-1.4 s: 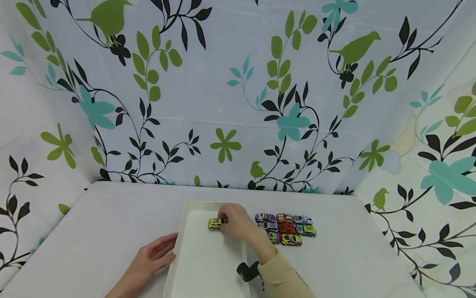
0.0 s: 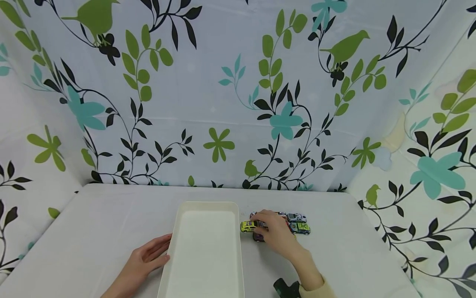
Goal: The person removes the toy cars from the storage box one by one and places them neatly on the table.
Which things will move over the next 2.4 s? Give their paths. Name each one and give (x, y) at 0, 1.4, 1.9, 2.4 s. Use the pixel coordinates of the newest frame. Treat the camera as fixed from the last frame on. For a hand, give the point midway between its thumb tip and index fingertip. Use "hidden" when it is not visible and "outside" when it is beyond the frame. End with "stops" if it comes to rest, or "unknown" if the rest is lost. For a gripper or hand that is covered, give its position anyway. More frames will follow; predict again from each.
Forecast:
yellow-green toy car: (249, 226) (299, 233) (307, 237) (304, 237)
right hand: (249, 225) (298, 232) (306, 235) (305, 235)

